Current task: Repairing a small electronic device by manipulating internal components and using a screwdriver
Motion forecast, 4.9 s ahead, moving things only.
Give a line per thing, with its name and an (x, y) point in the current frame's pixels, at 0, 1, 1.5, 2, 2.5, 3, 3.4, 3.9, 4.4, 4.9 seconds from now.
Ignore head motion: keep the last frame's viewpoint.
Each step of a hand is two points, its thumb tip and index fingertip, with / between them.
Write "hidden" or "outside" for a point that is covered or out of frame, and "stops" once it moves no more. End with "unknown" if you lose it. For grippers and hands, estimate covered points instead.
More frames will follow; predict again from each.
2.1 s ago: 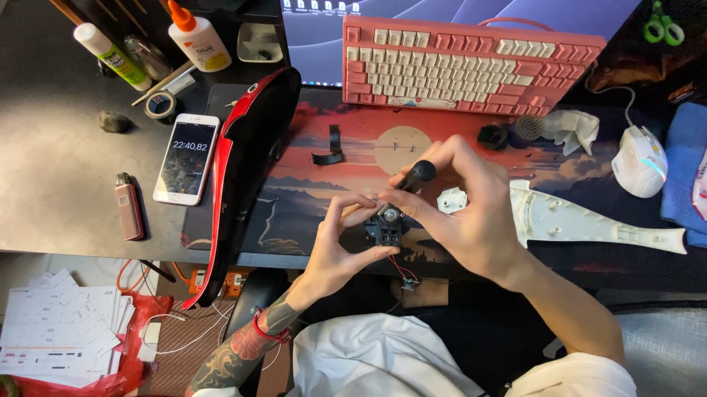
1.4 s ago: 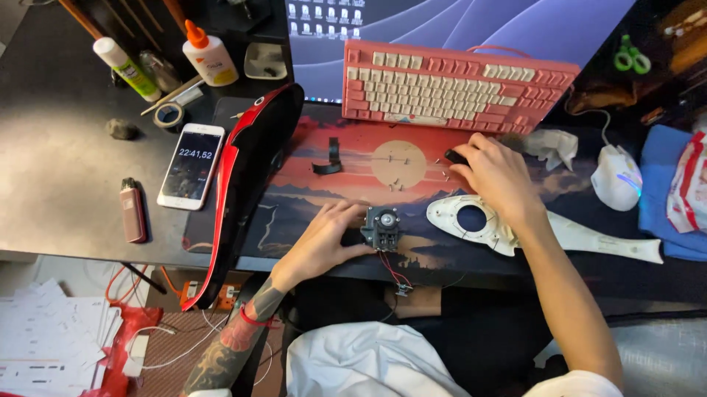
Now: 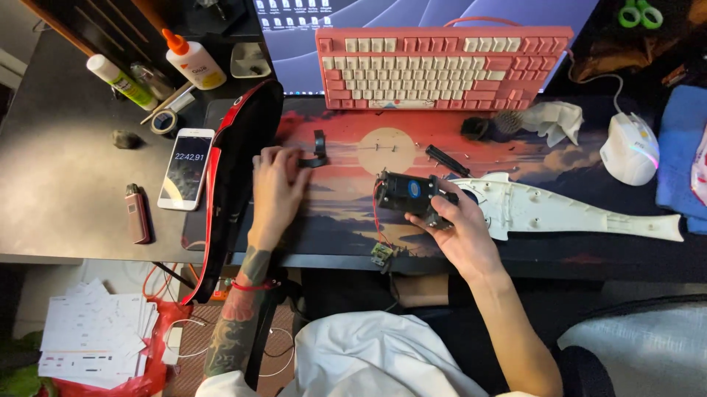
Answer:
black motor assembly with wired circuit board: (415, 196) (417, 199) (408, 200) (413, 200) (411, 213) (393, 227) (355, 218) stops
curved black plastic clip: (313, 162) (376, 228) (382, 206) (390, 208) hidden hidden hidden hidden hidden hidden
curved black plastic clip: (319, 142) (319, 142) (319, 142) (319, 142) (319, 142) (319, 142) (319, 142) (323, 147) (323, 144) (343, 159)
left hand: (309, 170)/(294, 149) (386, 240)/(381, 217) (393, 211)/(380, 191) (392, 220)/(384, 196) (388, 227)/(359, 175) (377, 244)/(369, 196) (341, 232)/(334, 199) (343, 236)/(324, 191) stops
right hand: (434, 198)/(429, 180) (422, 215)/(440, 182) (412, 213)/(431, 190) (420, 209)/(438, 190) (417, 231)/(436, 196) (404, 251)/(410, 204) (363, 212)/(351, 171) (322, 133)/(321, 129) (331, 155)/(325, 132) (347, 156)/(341, 149)

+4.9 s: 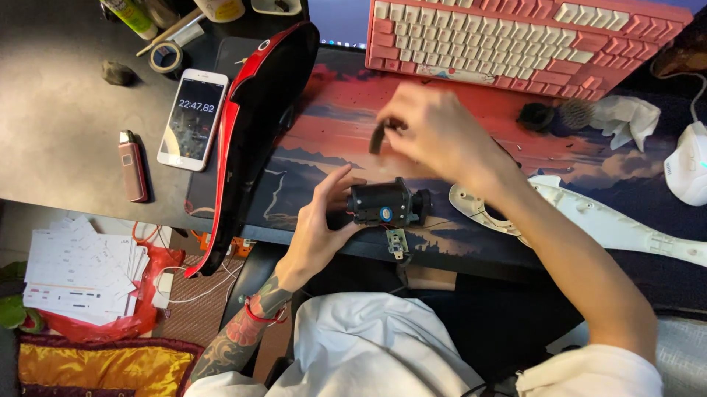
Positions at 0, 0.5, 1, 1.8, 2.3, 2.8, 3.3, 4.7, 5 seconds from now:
black motor assembly with wired circuit board: (388, 205) (378, 203) (381, 201) (383, 202) (388, 200) (386, 177) (401, 177) (442, 172) (444, 186)
red and black plastic shell: (254, 137) (254, 137) (254, 137) (254, 137) (254, 137) (254, 137) (254, 137) (289, 135) (337, 161)
curved black plastic clip: (379, 136) (357, 198) (359, 199) (363, 199) hidden hidden hidden hidden hidden
left hand: (370, 223)/(348, 168) (371, 216)/(351, 162) (369, 218)/(359, 173) (372, 218)/(365, 176) (375, 219)/(365, 176) (376, 203)/(358, 159) (387, 210)/(374, 164) (308, 101)/(290, 95) (349, 110)/(334, 111)
right hand: (385, 134)/(379, 124) (373, 208)/(368, 194) (372, 201)/(357, 164) (372, 194)/(363, 157) (414, 242)/(404, 173) (389, 231)/(413, 141) (395, 219)/(416, 154) (427, 200)/(435, 151) (432, 216)/(452, 158)

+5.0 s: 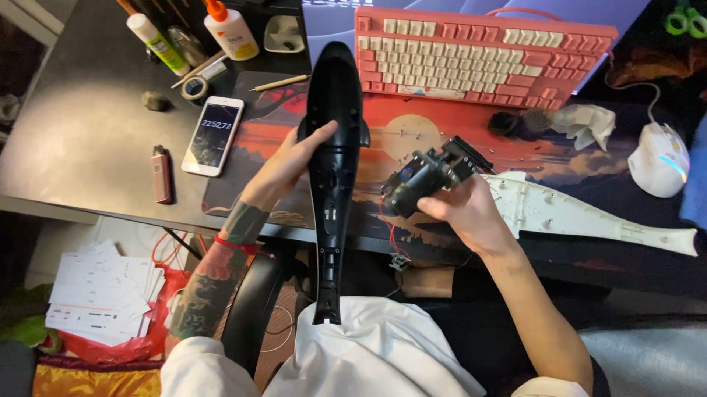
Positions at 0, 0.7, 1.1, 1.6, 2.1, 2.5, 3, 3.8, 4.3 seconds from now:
black motor assembly with wired circuit board: (423, 180) (402, 189) (385, 179) (381, 170) (385, 149) (396, 138) (347, 134) (349, 135) (334, 135)
red and black plastic shell: (334, 165) (362, 168) (347, 165) (345, 165) (346, 166) (344, 153) (343, 155) (352, 157) (345, 156)
white fish-shaped plastic shell: (563, 214) (563, 214) (563, 214) (563, 214) (563, 214) (562, 218) (523, 227) stops
left hand: (341, 120)/(331, 126) (353, 135)/(351, 123) (318, 125)/(331, 119) (323, 112)/(329, 111) (320, 121)/(337, 110) (307, 125)/(322, 111) (307, 127)/(324, 110) (328, 128)/(327, 106) (318, 135)/(314, 108)
right hand: (414, 206)/(429, 157) (397, 218)/(405, 172) (382, 202)/(401, 148) (374, 196)/(390, 133) (380, 178)/(388, 120) (400, 175)/(404, 123) (348, 159)/(349, 113) (338, 160)/(360, 114) (333, 162)/(340, 116)

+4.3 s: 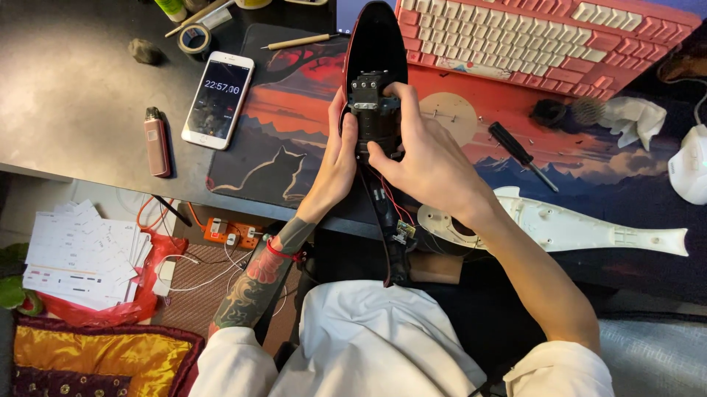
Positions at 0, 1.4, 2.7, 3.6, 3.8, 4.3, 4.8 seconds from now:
black motor assembly with wired circuit board: (376, 116) (381, 131) (390, 137) stops
red and black plastic shell: (378, 138) (384, 147) (391, 149) stops
left hand: (352, 113)/(345, 78) (346, 123)/(355, 94) (356, 129)/(369, 102) stops
right hand: (372, 148)/(384, 93) (381, 178)/(376, 79) (392, 177)/(386, 97) (389, 170)/(388, 108) (391, 170)/(386, 105) (391, 173)/(389, 106) (391, 173)/(391, 99)

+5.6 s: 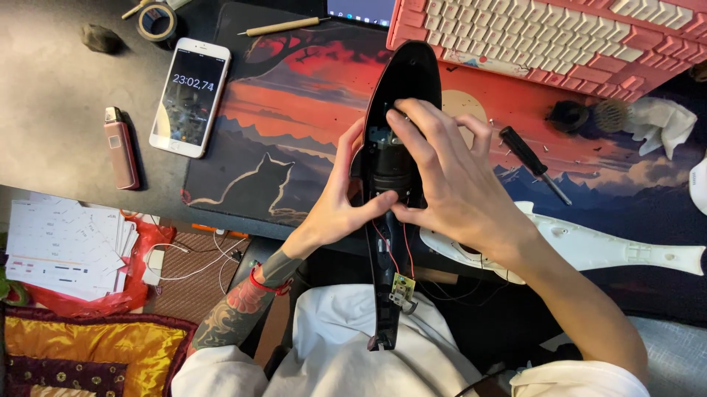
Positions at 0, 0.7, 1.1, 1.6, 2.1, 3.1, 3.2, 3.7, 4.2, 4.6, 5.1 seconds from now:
black motor assembly with wired circuit board: (391, 163) (392, 160) (395, 159) (386, 167) (389, 171) (391, 173) (391, 173) (390, 172) (387, 171) (386, 172) (385, 180)
red and black plastic shell: (394, 183) (395, 181) (395, 181) (389, 188) (391, 190) (392, 191) (392, 191) (391, 193) (389, 190) (389, 191) (385, 199)
left hand: (393, 193)/(369, 119) (392, 191)/(371, 120) (391, 189)/(370, 121) (388, 174)/(375, 117) (390, 179)/(383, 126) (393, 182)/(386, 130) (393, 184)/(385, 129) (393, 182)/(386, 134) (392, 178)/(383, 131) (390, 180)/(378, 128) (386, 192)/(370, 150)
right hand: (390, 202)/(395, 118) (391, 198)/(402, 127) (387, 196)/(397, 131) (386, 197)/(391, 149) (388, 202)/(392, 167) (385, 205)/(390, 176) (386, 206)/(390, 178) (384, 207)/(387, 168) (383, 216)/(397, 144) (385, 224)/(395, 146) (416, 215)/(440, 132)

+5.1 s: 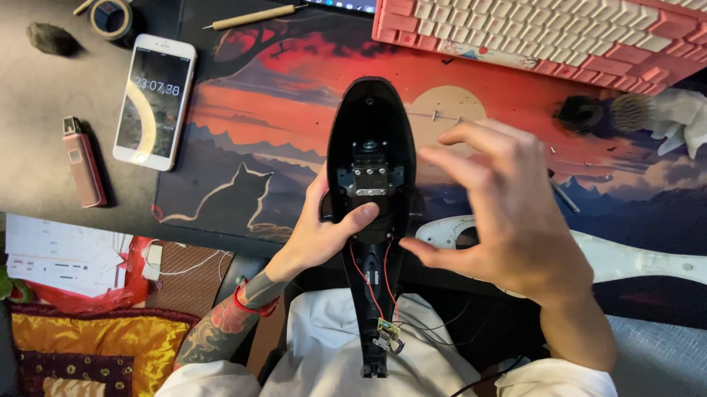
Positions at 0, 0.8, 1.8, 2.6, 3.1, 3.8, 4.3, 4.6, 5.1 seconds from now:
black motor assembly with wired circuit board: (370, 192) (367, 185) (368, 185) (367, 191) (367, 186) (368, 184) (365, 179) (363, 180) (341, 178)
red and black plastic shell: (371, 213) (369, 212) (371, 218) (369, 209) (367, 206) (371, 207) (367, 206) (364, 206) (347, 207)
left hand: (371, 206)/(354, 157) (372, 200)/(358, 148) (373, 200)/(363, 147) (377, 225)/(363, 137) (376, 209)/(364, 137) (372, 197)/(362, 139) (369, 192)/(359, 145) (366, 194)/(358, 169) (347, 200)/(319, 169)
right hand: (400, 241)/(424, 150) (382, 242)/(405, 159) (384, 247)/(399, 155) (362, 248)/(382, 202) (365, 230)/(378, 193) (368, 228)/(374, 179) (391, 242)/(441, 130) (438, 213)/(467, 140) (639, 171)/(639, 156)

